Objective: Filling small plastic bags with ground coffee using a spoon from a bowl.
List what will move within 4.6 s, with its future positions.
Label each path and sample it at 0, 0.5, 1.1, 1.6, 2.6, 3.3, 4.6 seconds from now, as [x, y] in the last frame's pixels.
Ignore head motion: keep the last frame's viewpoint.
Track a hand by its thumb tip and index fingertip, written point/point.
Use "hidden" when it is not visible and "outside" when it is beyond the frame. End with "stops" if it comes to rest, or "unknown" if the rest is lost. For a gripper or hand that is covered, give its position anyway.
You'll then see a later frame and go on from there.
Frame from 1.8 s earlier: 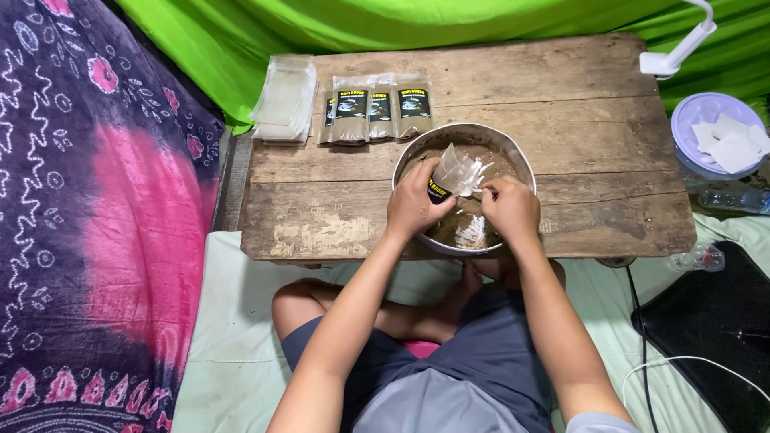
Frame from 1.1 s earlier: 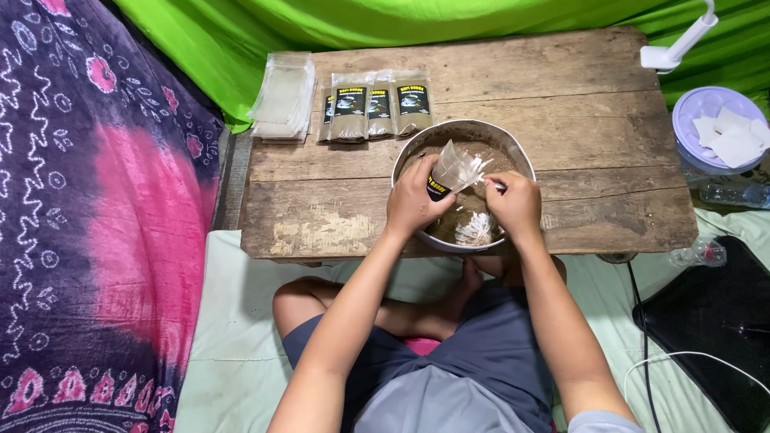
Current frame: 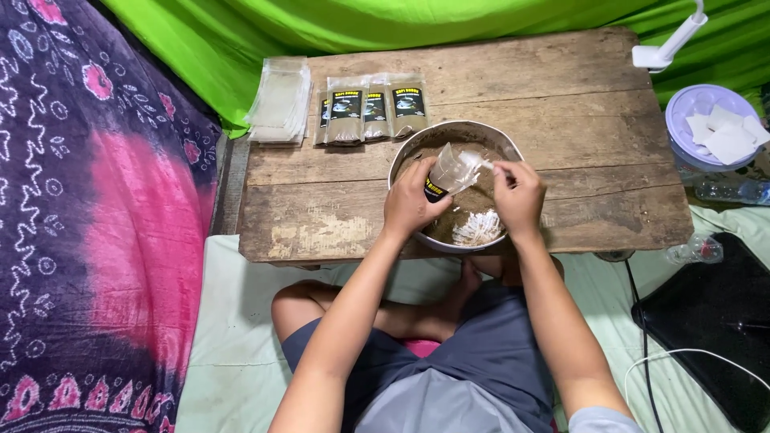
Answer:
small white plastic spoon: [488, 166] [481, 176] [471, 195] [482, 179] [485, 166] [476, 186] [495, 156]
right hand: [495, 168]/[492, 164] [484, 182]/[482, 178] [476, 200]/[472, 197] [484, 184]/[480, 180] [493, 169]/[486, 165] [480, 193]/[476, 189] [508, 166]/[502, 159]

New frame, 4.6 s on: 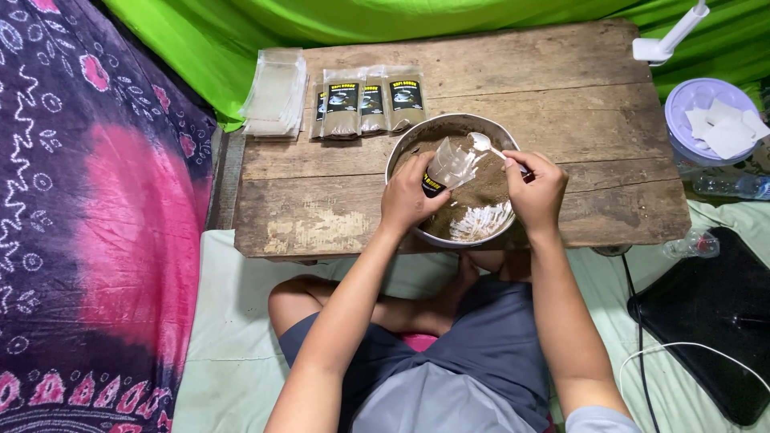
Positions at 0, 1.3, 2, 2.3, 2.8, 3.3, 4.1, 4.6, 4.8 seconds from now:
clear plastic bag with black and yellow label: [443, 170] [448, 172] [446, 171] [447, 171] [427, 161] [454, 243] [460, 221] [431, 172] [435, 152]
small white plastic spoon: [496, 150] [470, 192] [494, 159] [494, 153] [496, 165] [488, 178] [486, 179] [480, 181] [475, 166]
left hand: [450, 196]/[436, 156] [454, 199]/[440, 159] [452, 199]/[437, 158] [451, 198]/[438, 158] [443, 178]/[417, 144] [475, 262]/[451, 210] [473, 247]/[456, 200] [450, 204]/[436, 158] [461, 173]/[428, 129]
right hand: [509, 160]/[503, 154] [476, 196]/[474, 194] [506, 166]/[500, 159] [508, 159]/[502, 153] [512, 173]/[507, 169] [501, 183]/[496, 181] [499, 186]/[494, 182] [494, 187]/[489, 184] [489, 168]/[483, 168]

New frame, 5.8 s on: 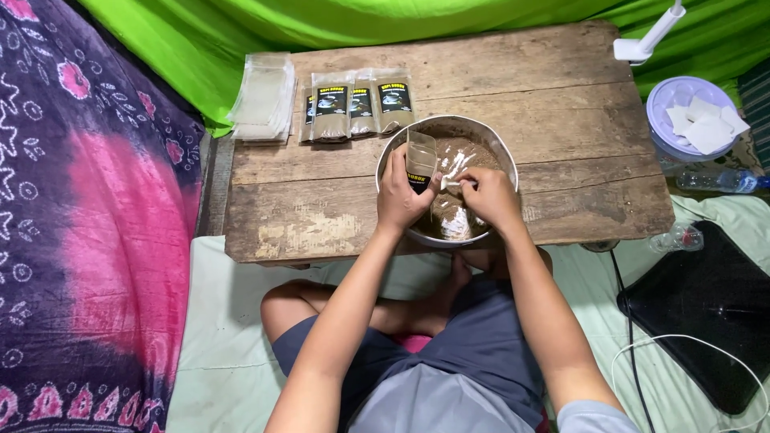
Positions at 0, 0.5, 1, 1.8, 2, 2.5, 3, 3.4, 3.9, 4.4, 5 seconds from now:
clear plastic bag with black and yellow label: [420, 161] [420, 164] [423, 167] [428, 172] [426, 171] [427, 172] [430, 170] stops
small white plastic spoon: [456, 183] [474, 160] [479, 139] [469, 165] [469, 169] [459, 188] [462, 183] [459, 184] [461, 182] [471, 176] [464, 149]
left hand: [441, 176]/[415, 143] [434, 185]/[413, 147] [445, 183]/[418, 143] [447, 190]/[423, 147] stops
right hand: [465, 186]/[458, 184] [489, 163]/[480, 158] [504, 140]/[492, 136] [482, 168]/[473, 163] [480, 170]/[472, 166] [469, 188]/[464, 189] [465, 186]/[459, 184] [464, 188]/[459, 184] [467, 185]/[462, 182] [477, 176]/[467, 173] [486, 154]/[473, 150]

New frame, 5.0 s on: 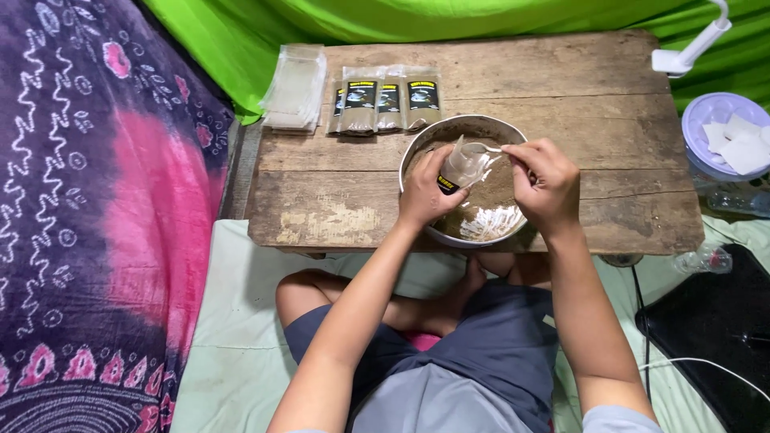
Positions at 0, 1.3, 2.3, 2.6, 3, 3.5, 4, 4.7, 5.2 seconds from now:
small white plastic spoon: [493, 149] [482, 187] [527, 151] [494, 156] [510, 147] [486, 178] [488, 182] [502, 163] [525, 137]
right hand: [515, 155]/[502, 150] [488, 190]/[481, 187] [546, 155]/[538, 151] [512, 160]/[500, 157] [529, 155]/[521, 149] [494, 181]/[491, 180] [493, 184]/[487, 181] [512, 165]/[504, 160] [553, 144]/[546, 134]

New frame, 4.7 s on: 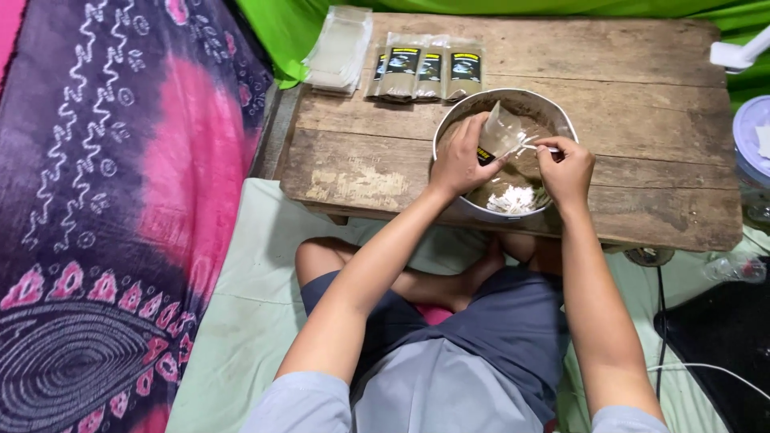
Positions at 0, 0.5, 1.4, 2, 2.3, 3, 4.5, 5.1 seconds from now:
small white plastic spoon: [533, 147] [561, 118] [522, 148] [513, 164] [514, 162] [528, 125] [542, 114] [509, 159]
left hand: [510, 161]/[492, 117] [496, 163]/[487, 119] [497, 166]/[485, 123] [499, 166]/[485, 121] [498, 168]/[485, 123] [495, 172]/[486, 125] [493, 164]/[480, 121] [490, 163]/[477, 122]
right hand: [543, 149]/[536, 143] [588, 126]/[582, 116] [527, 153]/[521, 147] [518, 169]/[514, 166] [521, 167]/[516, 163] [550, 132]/[537, 124] [569, 118]/[557, 112] [516, 161]/[511, 161]

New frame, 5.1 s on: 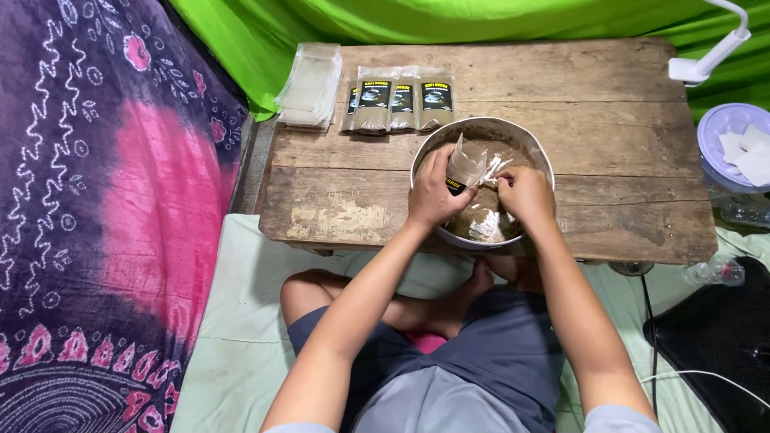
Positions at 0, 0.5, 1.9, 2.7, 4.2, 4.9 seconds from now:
small white plastic spoon: [494, 180] [520, 157] [492, 164] [513, 160] [519, 149] [492, 184]
left hand: [475, 189]/[459, 149] [478, 195]/[463, 150] [468, 182]/[444, 144] [469, 192]/[450, 151] [470, 198]/[454, 155] [471, 183]/[451, 148]
right hand: [501, 182]/[497, 182] [540, 162]/[532, 157] [507, 170]/[500, 167] [530, 162]/[524, 159] [543, 156]/[533, 151] [501, 186]/[497, 183]

